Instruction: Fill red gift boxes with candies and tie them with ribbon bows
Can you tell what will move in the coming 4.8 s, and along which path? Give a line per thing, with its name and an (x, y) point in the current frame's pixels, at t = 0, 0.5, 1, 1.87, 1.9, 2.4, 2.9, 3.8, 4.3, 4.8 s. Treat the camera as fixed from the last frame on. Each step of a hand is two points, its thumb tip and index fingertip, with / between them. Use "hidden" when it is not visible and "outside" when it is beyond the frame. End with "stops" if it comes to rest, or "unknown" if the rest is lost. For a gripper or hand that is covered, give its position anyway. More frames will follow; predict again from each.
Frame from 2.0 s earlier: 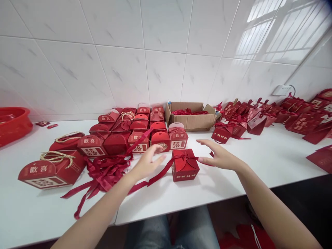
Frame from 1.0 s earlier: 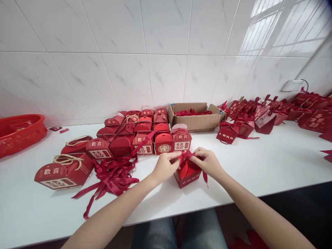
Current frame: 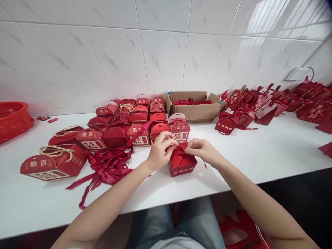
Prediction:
red gift box with gold lettering: (182, 162) (182, 161) (264, 143) hidden hidden hidden hidden hidden hidden hidden
red satin ribbon: (181, 149) (181, 151) (270, 136) hidden hidden hidden hidden hidden hidden hidden
pinkish gift box with red cord handles: (179, 129) (179, 129) (179, 129) (179, 129) (179, 129) (181, 149) (178, 160) (174, 163) (171, 166) (172, 168)
red satin ribbon: hidden hidden hidden (138, 180) (138, 180) (135, 165) (154, 157) (161, 176) (159, 178) (157, 182)
left hand: (173, 145)/(177, 146) (166, 151)/(167, 141) (164, 155)/(162, 140) (138, 182)/(138, 171) (138, 181)/(138, 170) (139, 166)/(139, 167) (159, 157)/(157, 161) (167, 172)/(163, 185) (164, 176)/(162, 188) (163, 178)/(159, 193)
right hand: (186, 151)/(189, 154) (194, 174)/(193, 138) (248, 155)/(288, 155) (185, 139)/(195, 116) (182, 138)/(192, 115) (185, 159)/(189, 133) (192, 170)/(200, 163) (181, 175)/(181, 173) (176, 178)/(177, 180) (177, 181)/(175, 183)

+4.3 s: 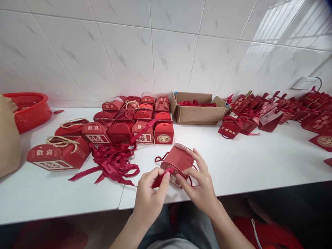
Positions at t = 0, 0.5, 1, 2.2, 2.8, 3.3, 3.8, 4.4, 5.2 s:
red satin ribbon: (163, 176) (161, 179) (163, 178) (180, 158) (176, 154) (175, 156) (169, 161) (174, 157) (179, 152)
left hand: (168, 173)/(165, 186) (167, 175)/(163, 190) (168, 176)/(165, 188) (170, 164)/(169, 166) (183, 142)/(180, 150) (183, 148)/(179, 155) (186, 146)/(182, 153) (181, 149)/(180, 157) (189, 152)/(186, 148)
right hand: (180, 177)/(180, 179) (180, 180)/(179, 181) (180, 180)/(178, 181) (196, 145)/(194, 147) (189, 151)/(188, 144) (187, 152)/(186, 149) (191, 146)/(188, 156) (189, 146)/(190, 160) (188, 147)/(191, 158)

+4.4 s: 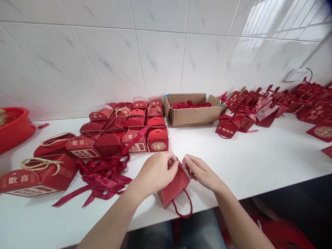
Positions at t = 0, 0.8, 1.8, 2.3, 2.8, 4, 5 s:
pinkish gift box with red cord handles: (174, 184) (176, 183) (171, 180) (172, 182) (176, 187) (172, 192) (178, 188)
red satin ribbon: (168, 171) (175, 164) (165, 170) (165, 172) (176, 176) (172, 177) (181, 140)
left hand: (176, 161)/(176, 169) (185, 164)/(181, 158) (149, 193)/(151, 181) (160, 185)/(152, 163) (164, 179)/(166, 179) (145, 151)/(160, 146) (183, 165)/(175, 165)
right hand: (185, 157)/(188, 171) (184, 158)/(188, 170) (188, 168)/(184, 178) (183, 163)/(179, 154) (180, 175)/(185, 152) (206, 150)/(196, 148) (184, 132)/(180, 144)

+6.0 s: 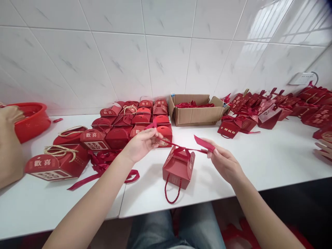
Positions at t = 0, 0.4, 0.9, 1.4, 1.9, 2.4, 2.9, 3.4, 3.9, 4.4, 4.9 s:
pinkish gift box with red cord handles: (178, 167) (176, 166) (177, 166) (177, 167) (180, 169) (177, 168) (175, 167) (259, 144) (302, 124) hidden hidden
red satin ribbon: (181, 148) (178, 158) (178, 159) (179, 153) (181, 161) (178, 159) (177, 159) (268, 138) (306, 117) hidden hidden
left hand: (158, 132)/(156, 137) (150, 148)/(147, 141) (159, 153)/(160, 157) (179, 156)/(183, 156) (175, 164)/(185, 165) (168, 155)/(172, 156) (159, 159)/(163, 157) (161, 164)/(156, 147) (156, 166)/(158, 156) (91, 164)/(70, 152) (116, 135)/(112, 129)
right hand: (213, 151)/(208, 161) (220, 159)/(219, 151) (198, 168)/(196, 169) (189, 150)/(188, 154) (183, 164)/(182, 166) (186, 161)/(188, 164) (190, 181)/(190, 153) (243, 165)/(283, 167) (246, 167)/(253, 165) unknown

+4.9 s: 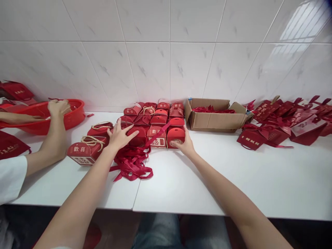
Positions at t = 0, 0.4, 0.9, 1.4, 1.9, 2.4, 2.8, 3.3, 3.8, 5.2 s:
red gift box with round gold emblem: (176, 138) (185, 140) (228, 133) (233, 136) stops
pinkish double-happiness gift box: (157, 136) (157, 136) (157, 136) (156, 138) (203, 139) (214, 134) stops
dark red gift box: (136, 136) (136, 140) (136, 140) (131, 143) (159, 141) (194, 136) stops
red double-happiness gift box: (115, 136) (114, 139) (115, 139) (108, 141) (137, 139) (172, 137) (175, 138) stops
double-happiness gift box with gold cord handles: (86, 151) (86, 151) (86, 151) (86, 151) (86, 151) (86, 151) (86, 151) (86, 151) (86, 151) (149, 135)
bunch of red satin ribbons: (131, 163) (131, 163) (131, 163) (131, 163) (131, 163) (131, 163) (131, 163) (136, 161) (179, 164) (209, 159)
left hand: (136, 131)/(133, 125) (134, 144)/(134, 136) (136, 145)/(134, 132) (129, 149)/(127, 133) (156, 150)/(153, 132) (191, 143)/(189, 133) (165, 163)/(162, 148) (142, 169)/(135, 147) (200, 183)/(197, 166) (152, 141)/(142, 124)
right hand: (172, 142)/(183, 126) (186, 144)/(190, 135) (231, 135)/(247, 129) (158, 145)/(158, 130) (204, 144)/(206, 130) (215, 142)/(221, 126) (209, 143)/(208, 134) (171, 179)/(166, 159) (182, 174)/(175, 161) (214, 161)/(216, 165)

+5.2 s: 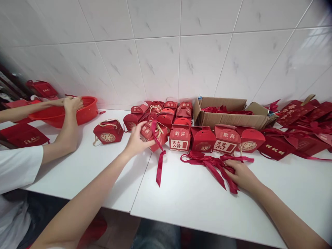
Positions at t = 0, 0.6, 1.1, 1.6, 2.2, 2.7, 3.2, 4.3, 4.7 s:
double-happiness gift box with gold cord handles: (154, 134) (160, 135) stops
red gift box with gold cord handles: (108, 131) (108, 131) (114, 136) (137, 141) (127, 183) (152, 166) (157, 166) (176, 167) (173, 166)
bunch of red satin ribbons: (219, 166) (220, 167) (218, 169) (236, 170) stops
red satin ribbon: (160, 159) (162, 164) (162, 164) (162, 164) (162, 171) (188, 151) (227, 120) (185, 156) (178, 140)
left hand: (156, 140)/(147, 122) (131, 133)/(119, 120) (113, 141)/(109, 131) (136, 145)/(132, 134) (121, 193)/(115, 174) (139, 164)/(143, 163) (156, 168)/(150, 150) (177, 156)/(178, 158) (172, 133)/(172, 136)
right hand: (224, 168)/(227, 173) (224, 169)/(226, 173) (225, 169)/(228, 172) (249, 159)/(249, 160) (158, 170)/(155, 172) unknown

